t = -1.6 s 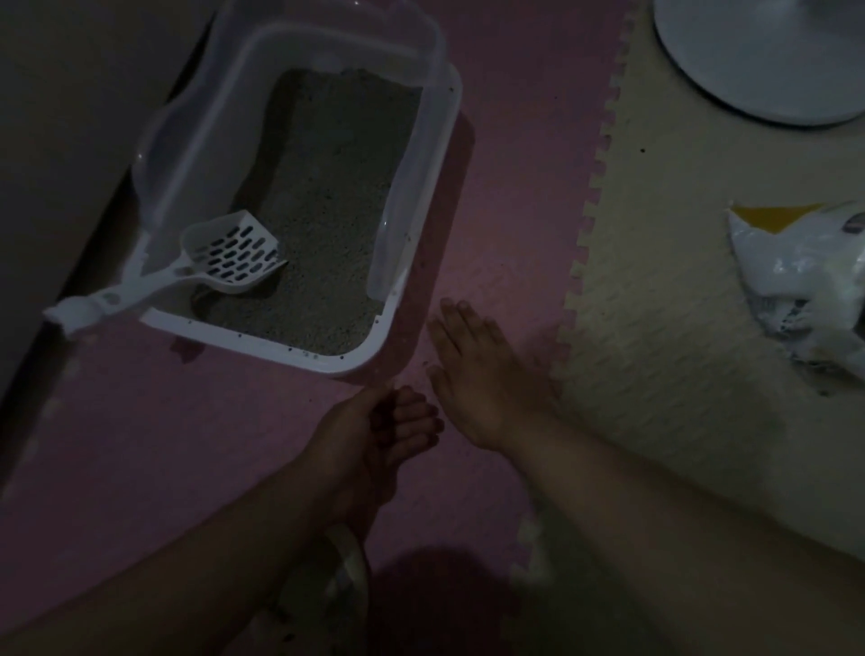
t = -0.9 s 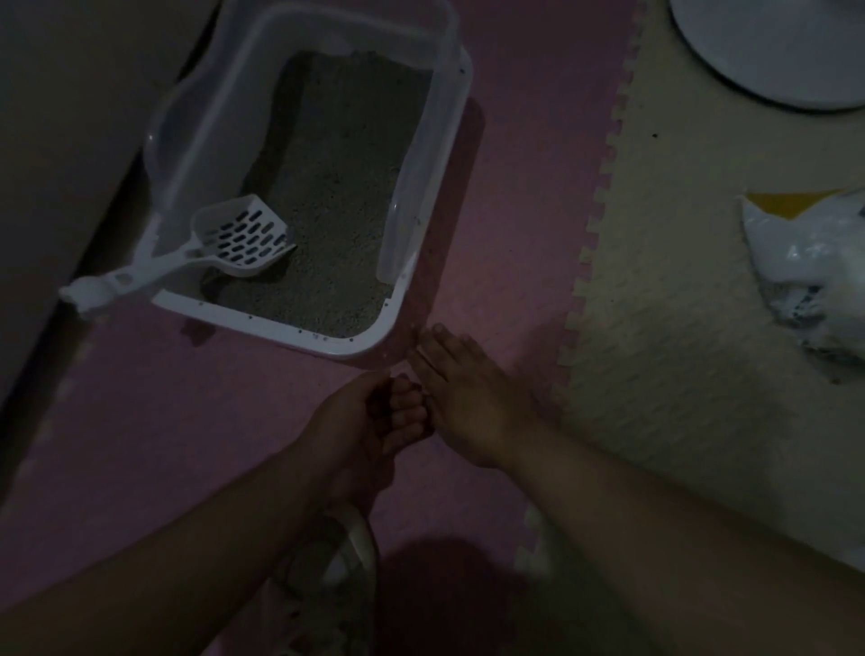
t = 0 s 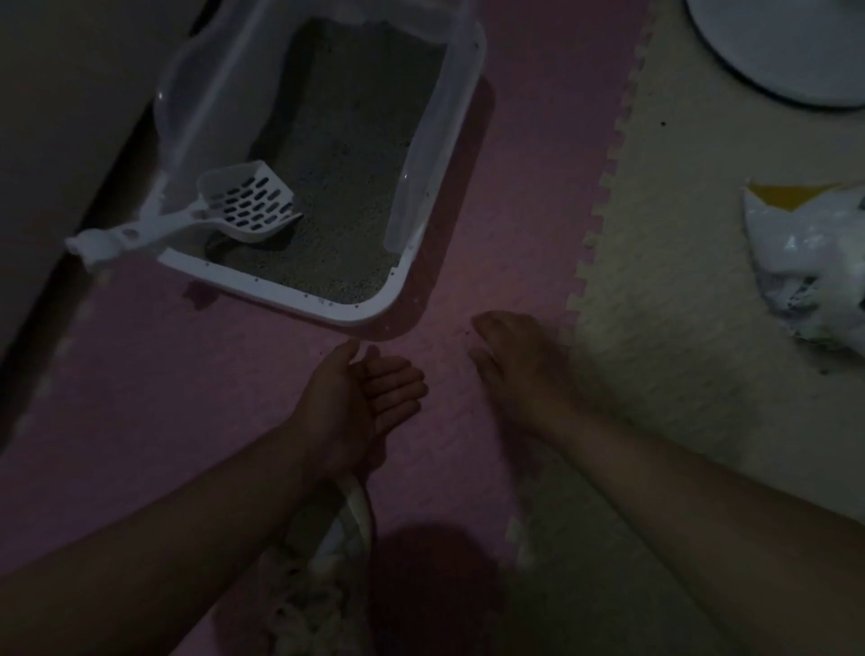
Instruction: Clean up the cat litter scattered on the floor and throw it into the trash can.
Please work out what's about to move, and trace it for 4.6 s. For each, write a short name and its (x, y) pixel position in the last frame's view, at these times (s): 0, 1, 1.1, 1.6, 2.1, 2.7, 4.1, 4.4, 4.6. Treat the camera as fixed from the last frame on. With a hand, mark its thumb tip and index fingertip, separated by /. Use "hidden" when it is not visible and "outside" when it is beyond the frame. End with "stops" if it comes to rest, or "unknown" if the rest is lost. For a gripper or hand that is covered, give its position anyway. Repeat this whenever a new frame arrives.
small bunch of gray cat litter grains: (465, 331) (465, 331) (465, 331) (465, 331) (475, 333) hidden (369, 392) (364, 393) (360, 390)
left hand: (364, 342)/(410, 368) (378, 333)/(426, 363) (383, 331)/(432, 358) (375, 340)/(426, 367) (380, 343)/(426, 374) (382, 341)/(425, 371) (384, 345)/(422, 359) stops
right hand: (477, 348)/(480, 321) (455, 348)/(453, 357) (400, 389)/(395, 387) (491, 350)/(510, 320) (472, 338)/(477, 337) (478, 346)/(477, 344) (425, 306)/(420, 285) (424, 321)/(426, 286) (463, 322)/(469, 276)

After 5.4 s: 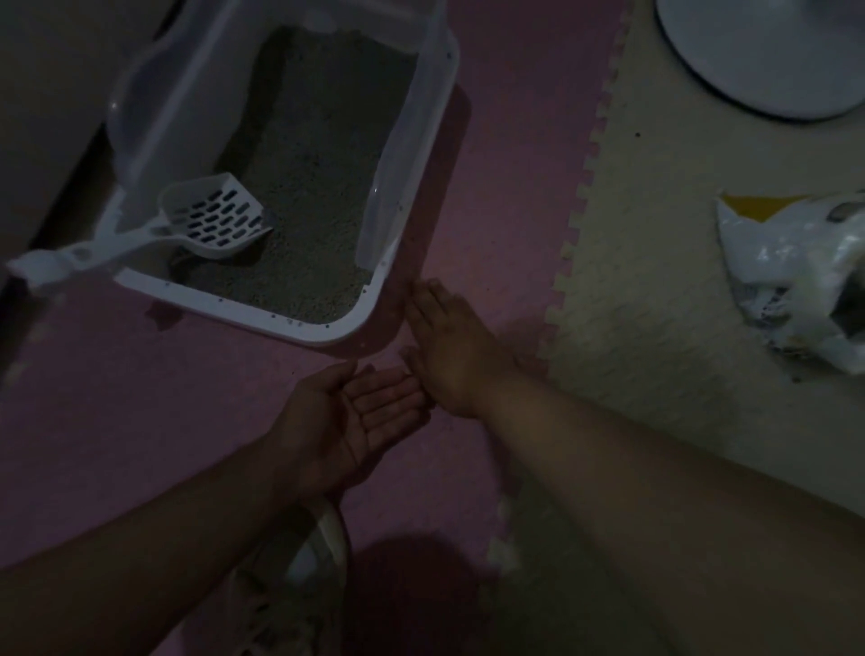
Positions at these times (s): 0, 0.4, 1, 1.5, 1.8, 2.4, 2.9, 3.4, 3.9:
small bunch of gray cat litter grains: (345, 431) (347, 429) (361, 441) (372, 442) (374, 442) (382, 439) (381, 433) (383, 428) (389, 427)
left hand: (370, 364)/(411, 383) (371, 365)/(412, 382) (385, 376)/(426, 394) (396, 377)/(436, 399) (400, 379)/(440, 402) (407, 375)/(446, 399) (402, 372)/(440, 395) (410, 361)/(427, 375) (411, 364)/(456, 388)
right hand: (408, 345)/(410, 295) (456, 370)/(461, 325) (504, 375)/(508, 333) (525, 383)/(539, 338) (505, 405)/(503, 357) (511, 399)/(512, 371) (513, 350)/(506, 348) (413, 401)/(412, 412) (528, 344)/(540, 318)

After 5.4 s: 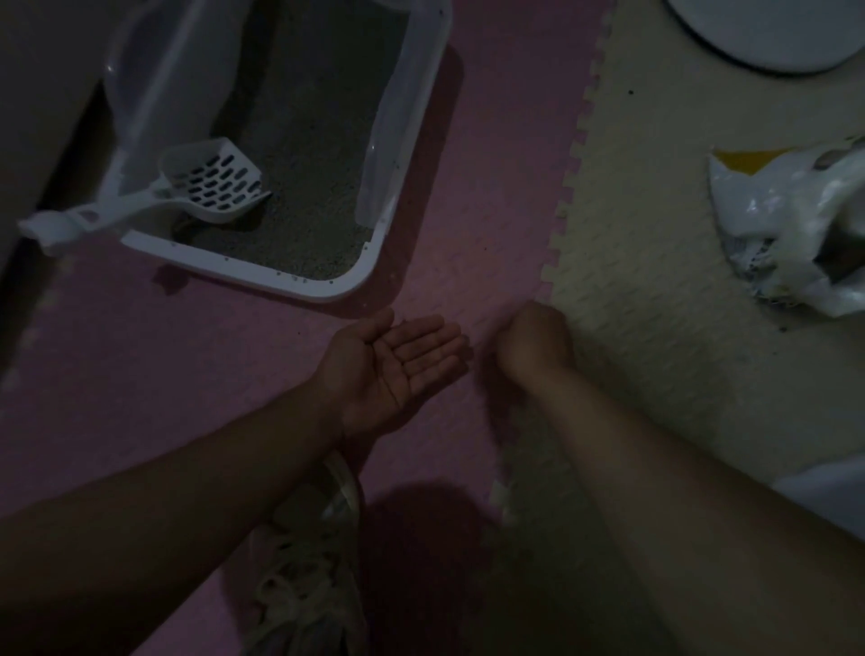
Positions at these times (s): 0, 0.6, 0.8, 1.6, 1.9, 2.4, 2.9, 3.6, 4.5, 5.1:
right hand: (515, 328)/(520, 326) (390, 365)/(387, 358) (430, 346)/(427, 342) unknown

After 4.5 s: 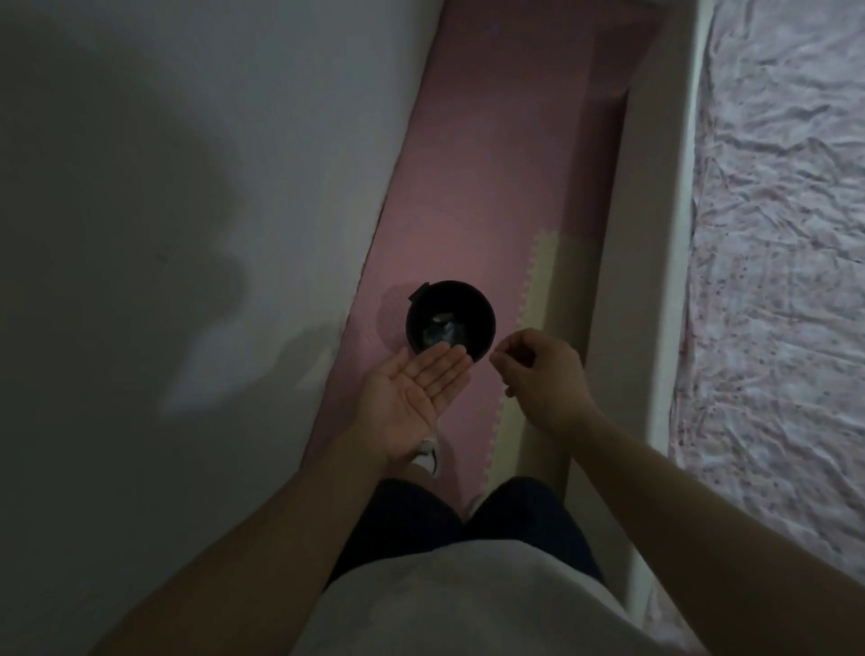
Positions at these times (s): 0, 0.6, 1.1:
small bunch of gray cat litter grains: (408, 400) (422, 333) (429, 336)
left hand: (412, 352)/(451, 355) (423, 310)/(445, 310) (430, 316)/(450, 315)
right hand: (498, 352)/(499, 358) (459, 315)/(455, 318) (443, 326)/(438, 326)

